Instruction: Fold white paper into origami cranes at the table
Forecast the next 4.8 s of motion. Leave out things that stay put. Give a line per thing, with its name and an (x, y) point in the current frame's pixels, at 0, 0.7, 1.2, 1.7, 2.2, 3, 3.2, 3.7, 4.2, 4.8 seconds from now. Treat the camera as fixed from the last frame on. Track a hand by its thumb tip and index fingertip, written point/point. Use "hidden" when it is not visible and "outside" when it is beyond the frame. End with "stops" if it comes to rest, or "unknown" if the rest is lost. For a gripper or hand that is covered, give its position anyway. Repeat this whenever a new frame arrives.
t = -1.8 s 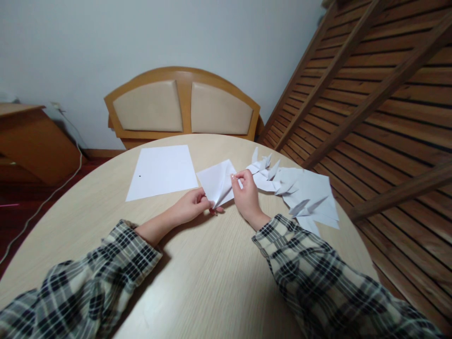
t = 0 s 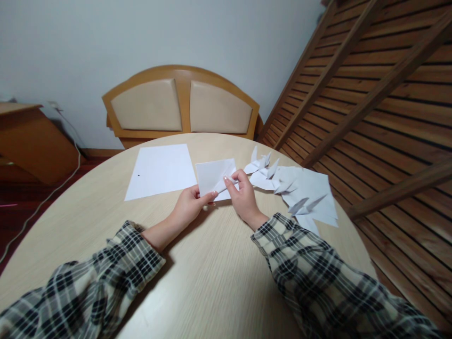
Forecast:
right hand: (226, 178)/(231, 183) (228, 175)/(235, 181) (230, 174)/(236, 180) (231, 175)/(236, 180) (233, 174)/(238, 179) (225, 178)/(230, 181) (225, 178)/(230, 181) (223, 179)/(229, 182) (222, 181)/(228, 184) (221, 180)/(227, 166)

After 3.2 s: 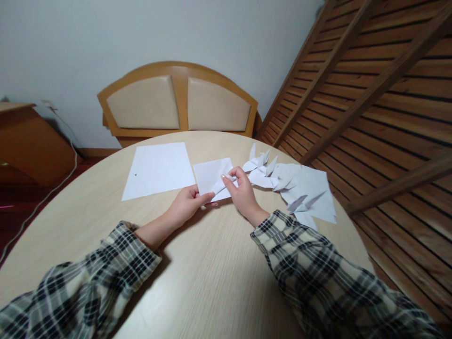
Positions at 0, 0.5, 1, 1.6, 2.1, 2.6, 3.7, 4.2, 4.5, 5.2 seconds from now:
right hand: (223, 176)/(229, 179) (222, 177)/(228, 180) (220, 179)/(227, 181) (219, 178)/(226, 164) (210, 189)/(209, 188) (212, 186)/(209, 189) (215, 181)/(215, 189) (216, 180)/(216, 188) (218, 177)/(218, 188) (221, 174)/(220, 188)

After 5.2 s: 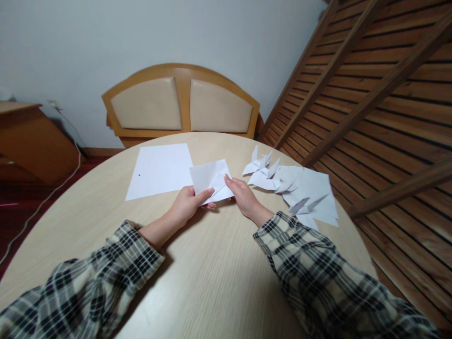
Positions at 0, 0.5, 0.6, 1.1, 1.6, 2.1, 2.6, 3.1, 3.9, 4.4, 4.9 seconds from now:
partly folded white origami paper: (211, 180) (212, 180) (212, 180) (212, 180) (212, 181) (211, 180) (211, 180) (212, 179) (214, 175) (220, 172) (221, 172)
left hand: (217, 191)/(216, 193) (217, 191)/(216, 193) (217, 191)/(216, 193) (217, 192)/(217, 191) (219, 194)/(219, 192) (217, 195)/(216, 189) (217, 195)/(217, 191) (220, 196)/(219, 194) (219, 197)/(218, 201) stops
right hand: (223, 176)/(222, 189) (225, 175)/(223, 189) (225, 175)/(224, 189) (219, 182)/(218, 188) (218, 183)/(218, 187) (214, 189)/(216, 190) (214, 190)/(214, 190) (216, 188)/(215, 187) (216, 186)/(216, 184) (218, 183)/(220, 184) (220, 181)/(224, 183)

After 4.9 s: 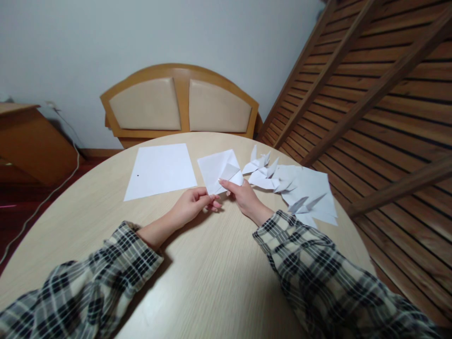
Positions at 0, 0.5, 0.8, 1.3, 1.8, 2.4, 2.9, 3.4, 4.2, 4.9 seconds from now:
partly folded white origami paper: (220, 171) (220, 172) (218, 173) (216, 175) (216, 172) (219, 177) (217, 182) (218, 187) stops
left hand: (218, 196)/(219, 201) (219, 200)/(220, 196) (218, 194)/(217, 202) (217, 196)/(216, 202) (218, 195)/(217, 203) (193, 176)/(192, 172) (200, 183)/(199, 179) (205, 192)/(207, 187) (213, 206)/(211, 187) (208, 202)/(214, 181)
right hand: (219, 181)/(223, 183) (218, 180)/(222, 183) (218, 182)/(221, 185) (231, 170)/(231, 176) (221, 178)/(220, 183) (220, 179)/(217, 172) (217, 183)/(213, 173) (216, 190)/(210, 179) (218, 184)/(214, 182) (221, 183)/(216, 180)

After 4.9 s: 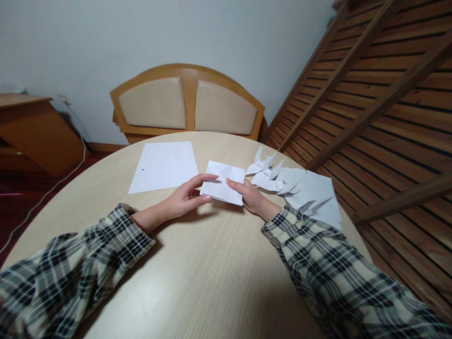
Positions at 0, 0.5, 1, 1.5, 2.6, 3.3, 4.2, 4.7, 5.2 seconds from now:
partly folded white origami paper: (224, 183) (225, 181) (224, 183) (221, 188) (216, 193) (216, 193) (217, 193) (217, 190) (218, 189)
left hand: (211, 199)/(218, 179) (201, 193)/(217, 179) (213, 197)/(217, 193) (211, 192)/(208, 194) (212, 191)/(203, 187) (208, 186)/(204, 183) (207, 186)/(205, 181) (211, 186)/(207, 170) (213, 189)/(209, 197)
right hand: (225, 181)/(220, 179) (226, 180)/(220, 176) (224, 183)/(220, 180) (219, 191)/(214, 182) (215, 193)/(208, 187) (216, 191)/(207, 187) (211, 203)/(205, 187) (213, 198)/(209, 182) (214, 197)/(210, 183)

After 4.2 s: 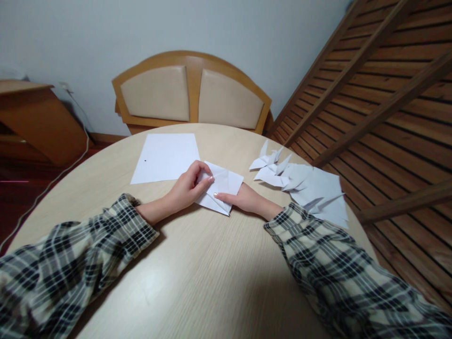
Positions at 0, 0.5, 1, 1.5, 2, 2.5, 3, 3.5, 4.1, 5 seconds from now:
left hand: (210, 179)/(209, 174) (215, 179)/(211, 163) (217, 183)/(213, 191) (216, 184)/(213, 191) (216, 183)/(211, 192) (213, 177)/(208, 193) (211, 175)/(209, 192) (214, 178)/(210, 191) stops
right hand: (214, 197)/(208, 180) (217, 192)/(213, 175) (218, 191)/(214, 176) (218, 191)/(214, 177) (218, 191)/(214, 178) (219, 190)/(215, 179) (219, 189)/(215, 176) (219, 189)/(215, 177) (218, 190)/(215, 178) (217, 193)/(213, 183)

